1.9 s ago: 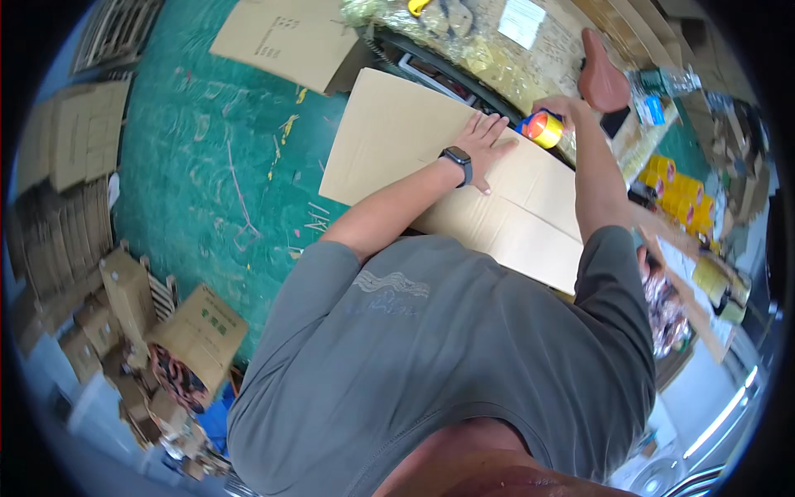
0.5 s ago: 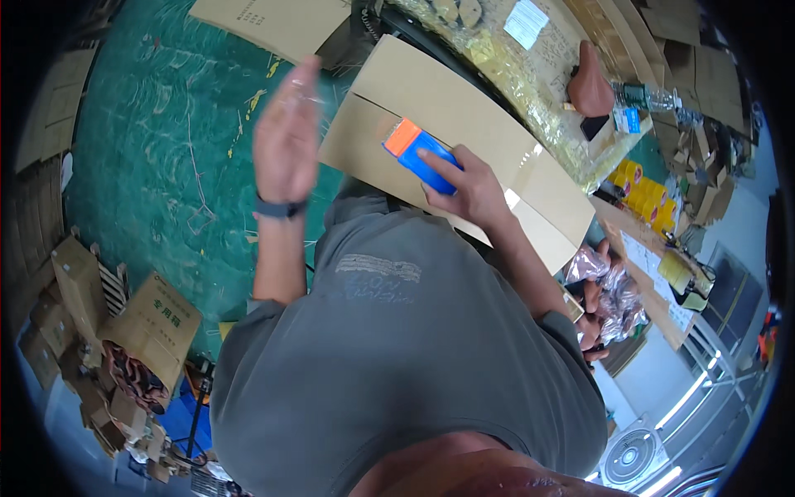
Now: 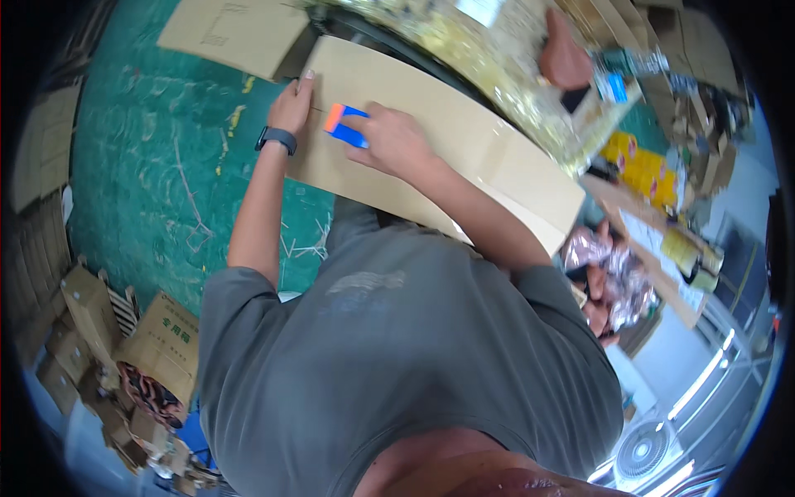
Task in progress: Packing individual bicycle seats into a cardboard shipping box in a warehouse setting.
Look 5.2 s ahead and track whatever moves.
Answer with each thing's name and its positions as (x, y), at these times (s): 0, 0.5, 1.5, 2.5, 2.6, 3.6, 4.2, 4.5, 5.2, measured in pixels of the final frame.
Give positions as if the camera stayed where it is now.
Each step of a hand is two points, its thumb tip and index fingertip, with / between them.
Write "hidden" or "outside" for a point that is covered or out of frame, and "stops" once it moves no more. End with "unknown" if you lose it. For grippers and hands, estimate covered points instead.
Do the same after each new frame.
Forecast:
long cardboard shipping box: (435, 147) (484, 180) (479, 173) (496, 99) (474, 121) (512, 169) stops
orange and blue tape dispenser: (350, 125) (554, 214) (585, 150) hidden hidden (578, 132) stops
bagged brown bicycle seat: hidden hidden hidden hidden hidden (614, 249) (616, 264) (587, 201) (392, 86)
bagged brown bicycle seat: hidden hidden hidden hidden hidden (590, 321) (564, 310) (596, 294) (413, 115)
left hand: (303, 77)/(294, 88) (400, 98)/(359, 80) (405, 119)/(362, 101) (223, 77)/(249, 78) (265, 68)/(289, 72) (586, 252)/(572, 248) (584, 258)/(578, 256) (533, 215)/(526, 200) (366, 109)/(363, 100)
right hand: (360, 149)/(355, 125) (549, 227)/(547, 211) (582, 157)/(583, 145) (555, 241)/(539, 223) (558, 252)/(549, 230) (614, 232)/(609, 237) (588, 315)/(582, 330) (617, 310)/(624, 314) (432, 112)/(430, 109)

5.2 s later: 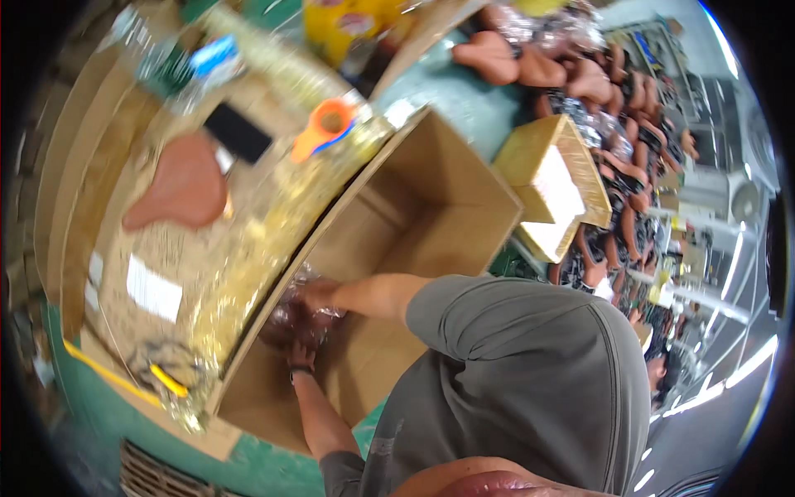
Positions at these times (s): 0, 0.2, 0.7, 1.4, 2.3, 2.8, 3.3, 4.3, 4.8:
bagged brown bicycle seat: (314, 307) (338, 296) (419, 260) (419, 260) hidden hidden hidden hidden hidden
bagged brown bicycle seat: hidden hidden (607, 112) (589, 158) (350, 304) (329, 297) (308, 297) hidden hidden
bagged brown bicycle seat: hidden hidden (578, 132) (578, 132) (567, 94) (373, 250) (339, 266) hidden hidden
bagged brown bicycle seat: hidden hidden hidden hidden hidden hidden hidden (591, 121) (564, 84)
left hand: (309, 336)/(300, 328) (317, 327)/(307, 319) (541, 127)/(537, 104) (589, 118)/(596, 111) (403, 331)/(372, 326) (345, 265)/(330, 273) (337, 302)/(330, 293) (558, 133)/(558, 118) (556, 153)/(534, 127)
right hand: (309, 309)/(307, 302) (370, 286)/(355, 280) (606, 122)/(607, 120) (609, 120)/(593, 117) (584, 107)/(576, 96) (373, 244)/(380, 236) (336, 262)/(338, 247) (572, 131)/(580, 116) (609, 96)/(600, 75)

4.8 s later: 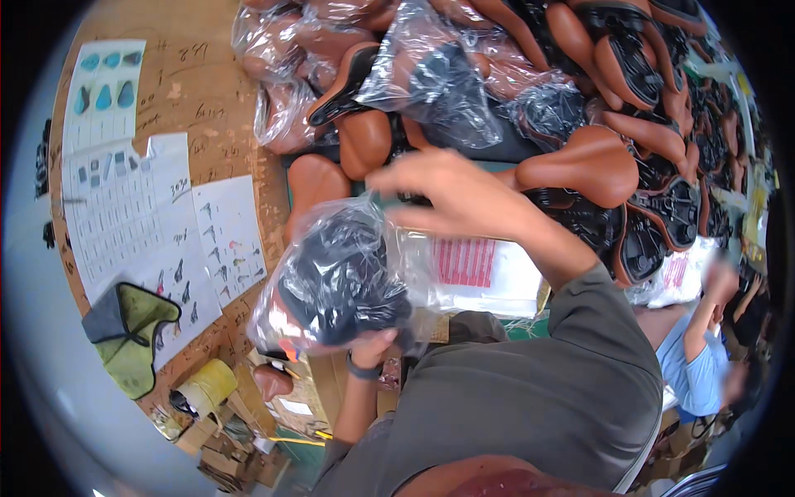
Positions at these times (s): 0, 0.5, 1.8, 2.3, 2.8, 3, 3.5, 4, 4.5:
bagged brown bicycle seat: (338, 273) (322, 431) (386, 324) hidden hidden hidden hidden hidden hidden
bagged brown bicycle seat: (429, 77) (483, 97) (481, 261) (459, 261) stops
large plastic-wrapped bundle of white foam: hidden hidden (615, 449) (642, 422) (637, 423) (639, 423) (641, 416) (620, 449) (596, 468)
left hand: (401, 326)/(379, 292) (376, 411)/(370, 412) (371, 369)/(360, 361) (512, 408)/(519, 400) (524, 415)/(532, 407) (521, 417)/(529, 408) (535, 411)/(544, 404) (556, 415)/(566, 404) (582, 425)/(594, 404)
right hand: (399, 228)/(366, 184) (455, 112)/(453, 89) (504, 292)/(504, 282) (622, 410)/(622, 407) (623, 407)/(628, 404) (612, 406)/(612, 404) (598, 421)/(596, 422) (560, 445)/(557, 447) (522, 456)/(518, 457)

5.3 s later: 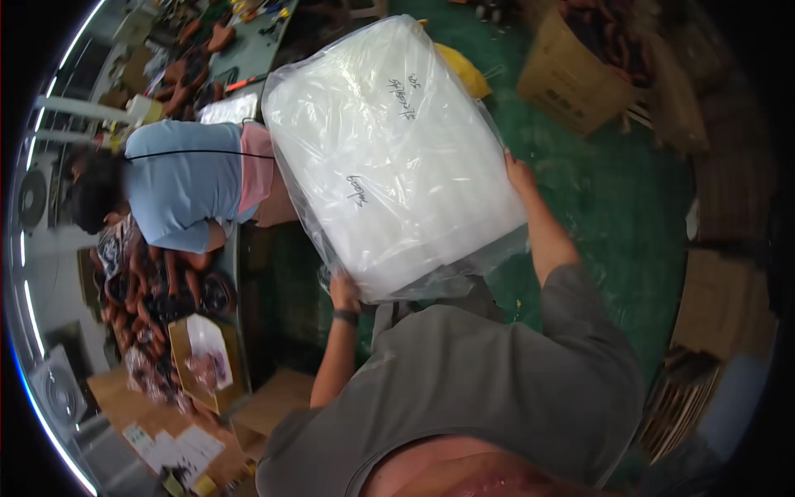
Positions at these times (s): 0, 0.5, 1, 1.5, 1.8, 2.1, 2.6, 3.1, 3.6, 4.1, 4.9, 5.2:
large plastic-wrapped bundle of white foam: (391, 159) (450, 140) (398, 152) (394, 176) (411, 195) (438, 192) (422, 114) (432, 116) (439, 123) (445, 121) (431, 116) (431, 116)
left hand: (348, 271)/(354, 268) (423, 227)/(428, 231) (331, 233)/(332, 235) (314, 256)/(319, 252) (327, 285)/(333, 279) (340, 273)/(342, 269) (341, 154)/(343, 155) (351, 107)/(351, 109) (315, 130)/(319, 134) (335, 221)/(315, 219) (384, 362)/(375, 356) (393, 404)/(384, 400)
right hand: (507, 152)/(517, 157) (557, 187)/(559, 192) (512, 179)/(517, 186) (506, 221)/(502, 218) (528, 282)/(527, 279) (529, 279)/(529, 275) (518, 159)/(518, 162) (519, 108)/(518, 112) (516, 135)/(516, 140) (448, 189)/(442, 169) (438, 233)/(427, 218) (402, 223)/(392, 205)

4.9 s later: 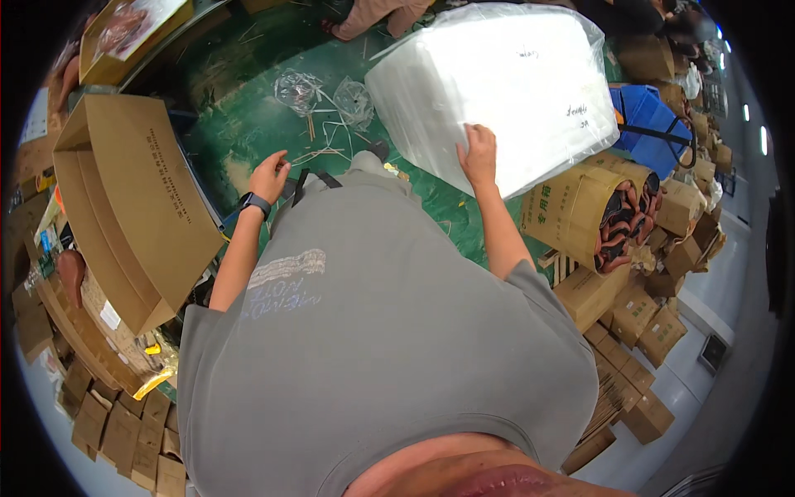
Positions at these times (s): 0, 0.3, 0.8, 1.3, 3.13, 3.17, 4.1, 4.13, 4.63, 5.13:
bagged brown bicycle seat: (123, 27) (123, 27) (123, 27) (123, 27) (42, 200) (42, 211) (184, 252) (182, 248) (177, 247) (173, 252)
white foam sheet: hidden hidden hidden (191, 25) (139, 176) stops
left hand: (286, 166)/(283, 153) (236, 214)/(232, 201) (205, 205)/(202, 191) (72, 148)/(77, 135) (40, 185)/(48, 189) (39, 201)/(48, 206) (180, 247)/(182, 247) (179, 244)/(181, 244) (189, 222)/(186, 230) (81, 141)/(74, 147)
right hand: (462, 141)/(473, 126) (454, 106)/(468, 91) (446, 47)/(450, 50) (97, 147)/(79, 141) unknown

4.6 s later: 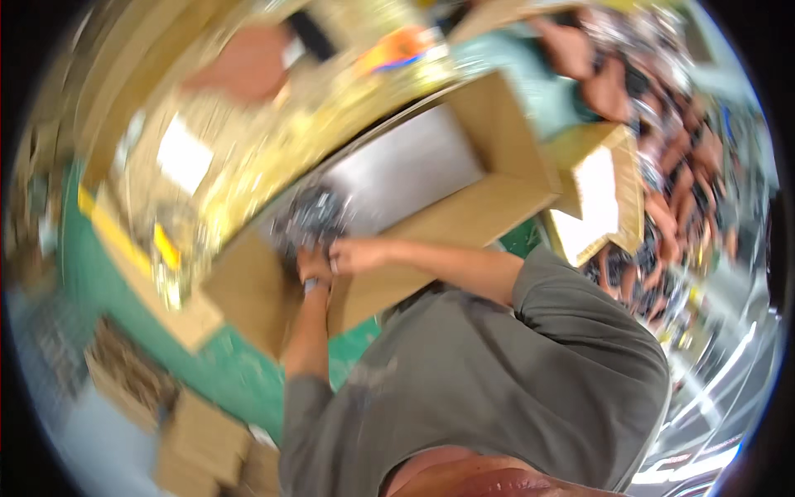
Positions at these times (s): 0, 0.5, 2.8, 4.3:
bagged brown bicycle seat: hidden (643, 122) (338, 193) hidden
bagged brown bicycle seat: hidden (663, 174) (376, 166) hidden
left hand: (332, 257)/(318, 244) (501, 178)/(496, 145) (354, 212)/(349, 196) (605, 104)/(602, 99)
right hand: (336, 265)/(333, 261) (640, 127)/(659, 128) (405, 195)/(402, 183) (641, 201)/(642, 192)

